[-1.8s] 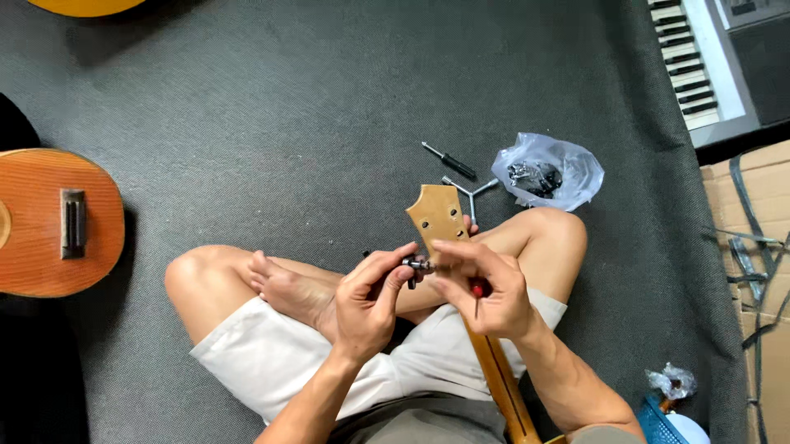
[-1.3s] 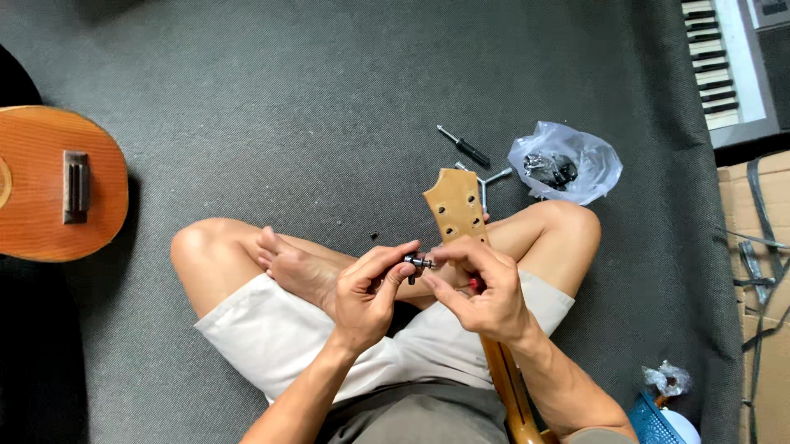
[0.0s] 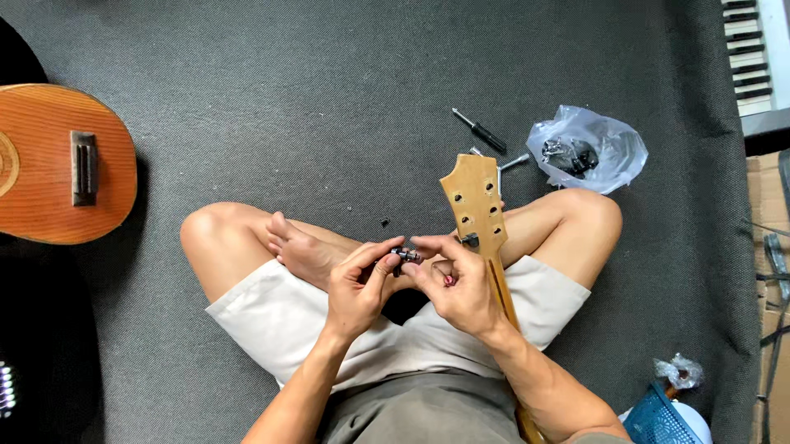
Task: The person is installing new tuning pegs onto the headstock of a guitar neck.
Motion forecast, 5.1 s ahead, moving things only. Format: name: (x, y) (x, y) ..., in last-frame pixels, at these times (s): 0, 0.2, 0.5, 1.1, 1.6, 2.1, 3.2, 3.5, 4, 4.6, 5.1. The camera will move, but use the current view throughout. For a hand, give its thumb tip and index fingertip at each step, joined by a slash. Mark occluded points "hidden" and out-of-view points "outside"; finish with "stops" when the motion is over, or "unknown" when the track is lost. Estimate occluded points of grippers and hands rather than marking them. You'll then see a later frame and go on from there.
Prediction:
black tuning peg: (402, 257) (397, 259) (321, 235) (427, 237) (457, 225) stops
small red and clear screwdriver: (449, 280) (446, 278) (396, 258) (363, 221) (348, 214) hidden hidden hidden hidden (539, 210) (503, 250)
translucent plastic bag of parts: (586, 150) (586, 150) (586, 150) (586, 150) (586, 150) (586, 150) (586, 150) (586, 150) (569, 151) (569, 170) (569, 170)
small black peg bushing: (415, 257) (409, 258) hidden hidden hidden hidden (384, 223) stops
left hand: (393, 253)/(400, 238) (389, 254)/(395, 239) (317, 229)/(324, 213) (429, 243)/(424, 218) (462, 231)/(451, 209) (461, 223)/(432, 205) (373, 188)/(372, 194) (375, 187)/(373, 193) (375, 188)/(375, 193) (437, 255)/(438, 258) (463, 283)/(467, 283)
right hand: (412, 265)/(412, 246) (409, 261)/(406, 250) (397, 250)/(397, 242) (374, 230)/(381, 217) (376, 237)/(379, 233) (378, 257)/(384, 259) (568, 156)/(560, 153) (574, 164)/(566, 163) (564, 161)/(560, 163) (554, 219)/(557, 210) (584, 255)/(580, 253)

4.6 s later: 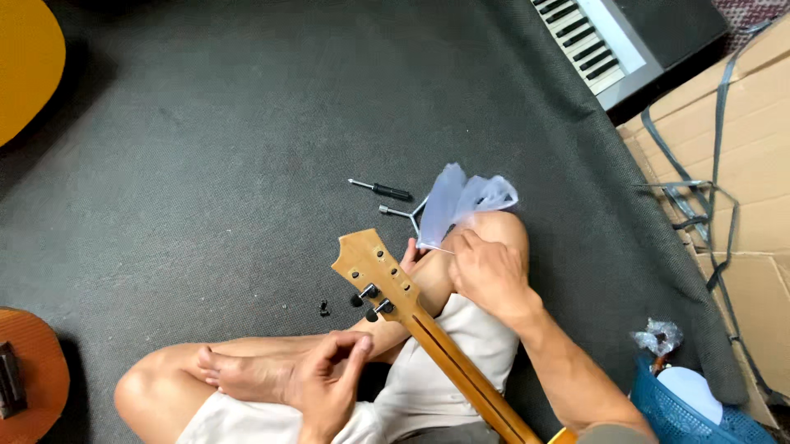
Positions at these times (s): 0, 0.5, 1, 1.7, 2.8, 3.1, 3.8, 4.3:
small red and clear screwdriver: (444, 252) (415, 309) (375, 389) (377, 366) hidden hidden (404, 305) (403, 304)
left hand: (353, 340)/(357, 341) (384, 361)/(389, 357) (371, 378)/(375, 380) (316, 357)/(330, 359) (330, 355)/(336, 362) (349, 349)/(359, 355) (360, 302)/(340, 283) (365, 302)/(355, 293)
right hand: (459, 256)/(460, 245) (475, 295)/(471, 295) (380, 373)/(373, 381) (396, 376)/(374, 363) (378, 379)/(349, 358) (381, 371)/(352, 349) (411, 306)/(385, 293) (413, 308)/(387, 295)

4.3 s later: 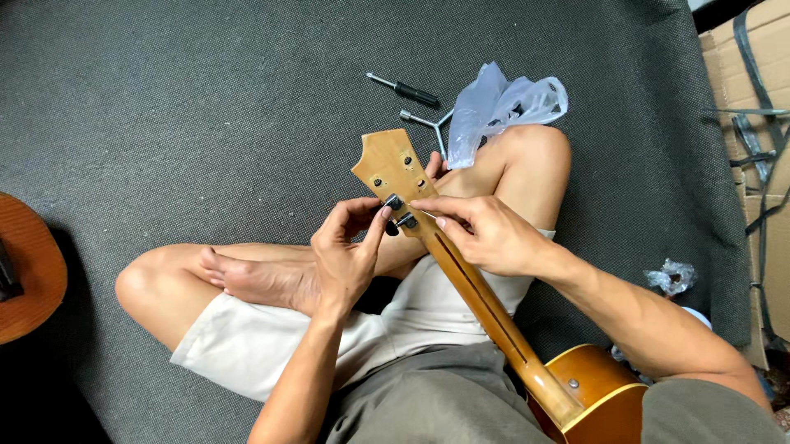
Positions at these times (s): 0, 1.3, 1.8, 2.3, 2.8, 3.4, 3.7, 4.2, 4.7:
small red and clear screwdriver: (432, 216) hidden (417, 220) (433, 227) (437, 229) (428, 229) (429, 229) (426, 230) (430, 226)
left hand: (389, 211)/(378, 200) (403, 221)/(402, 210) (404, 211)/(414, 211) (364, 218)/(363, 209) (382, 216)/(380, 214) stops
right hand: (443, 221)/(414, 205) (426, 225)/(434, 215) (421, 243)/(411, 218) (436, 244)/(437, 226) (435, 243)/(446, 231) (434, 243)/(441, 244) (436, 243)/(447, 243) (434, 244)/(439, 248) (443, 240)/(454, 235)

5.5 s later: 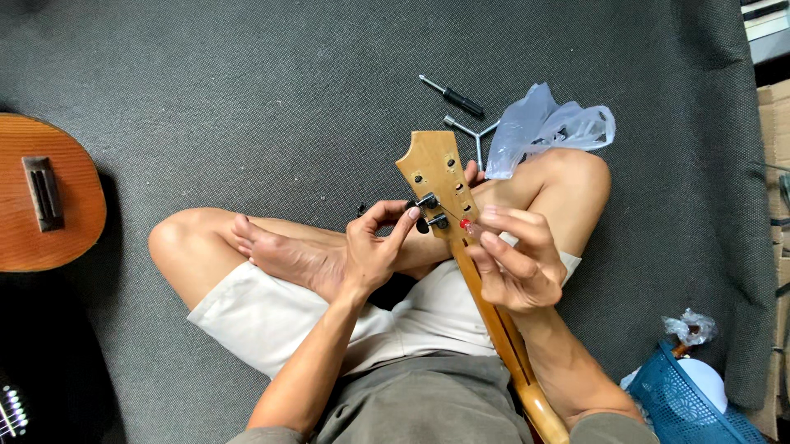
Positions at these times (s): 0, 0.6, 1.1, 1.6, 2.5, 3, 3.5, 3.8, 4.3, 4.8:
wooden acoustic guitar: (496, 316) (496, 316) (496, 316) (492, 311) (490, 310) (487, 312) (479, 314) stops
small red and clear screwdriver: (465, 224) (469, 223) (465, 226) (468, 227) (470, 224) (466, 230) (462, 231) (457, 229) (456, 227) (448, 221)
left hand: (418, 212)/(415, 207) (415, 212)/(414, 207) (417, 211)/(415, 205) (431, 201)/(427, 180) (426, 204)/(417, 179) (428, 204)/(420, 177) (429, 204)/(420, 177) (430, 204)/(422, 177) (431, 204)/(424, 177) (430, 199)/(430, 181)
right hand: (475, 239)/(481, 238) (482, 234)/(491, 229) (472, 242)/(484, 236) (478, 241)/(487, 239) (479, 230)/(492, 227) (453, 238)/(491, 233) (464, 244)/(486, 235) (477, 249)/(477, 238) (472, 244)/(477, 230) (470, 240)/(462, 228)

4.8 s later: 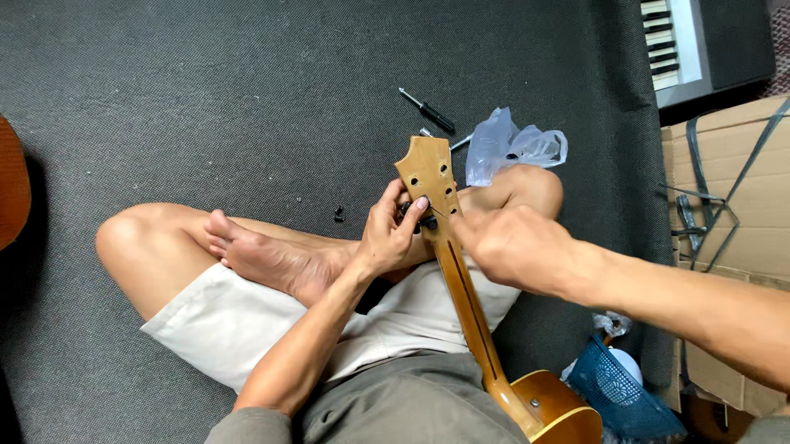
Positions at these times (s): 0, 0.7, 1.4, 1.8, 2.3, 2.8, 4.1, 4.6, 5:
left hand: (429, 198)/(428, 181) (425, 201)/(422, 187) (427, 203)/(422, 188) (426, 204)/(423, 187) (426, 204)/(424, 186) (427, 214)/(419, 187) stops
right hand: (470, 235)/(462, 225) (466, 218)/(465, 211) (461, 219)/(461, 213) (469, 240)/(458, 223) (472, 236)/(463, 220) (468, 237)/(455, 220) (467, 233)/(458, 215) (473, 236)/(454, 218) (459, 238)/(457, 219)

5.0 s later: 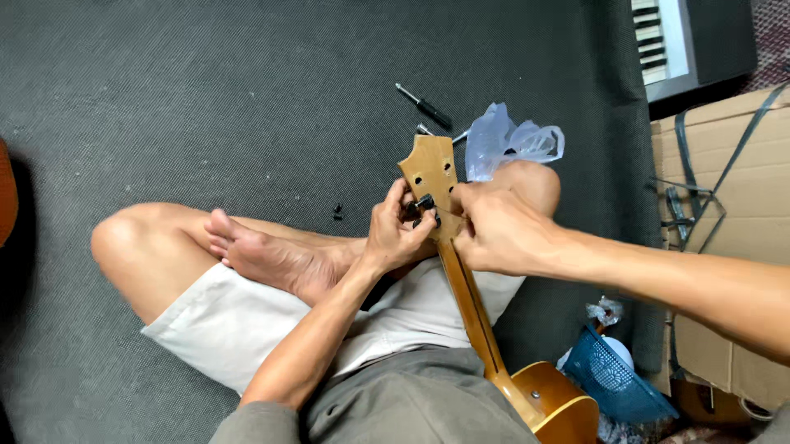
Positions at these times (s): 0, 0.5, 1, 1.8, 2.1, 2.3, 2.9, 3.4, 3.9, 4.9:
wooden acoustic guitar: (470, 301) (464, 298) (469, 304) (466, 300) (468, 299) (469, 298) (466, 293) (459, 284) (468, 295) (472, 296)
left hand: (433, 209)/(423, 184) (430, 211)/(420, 188) (433, 210)/(423, 184) (431, 209)/(422, 181) (427, 212)/(423, 180) (426, 213)/(424, 182) (431, 214)/(422, 186) (430, 214)/(421, 189) (436, 214)/(423, 185) (442, 208)/(448, 198)
right hand: (462, 233)/(459, 214) (461, 220)/(457, 223) (482, 230)/(464, 219) (459, 211)/(460, 207) (479, 232)/(478, 218) (485, 233)/(472, 219) (473, 232)/(465, 218) (474, 231)/(465, 220) (471, 243)/(467, 217) (488, 228)/(475, 221)

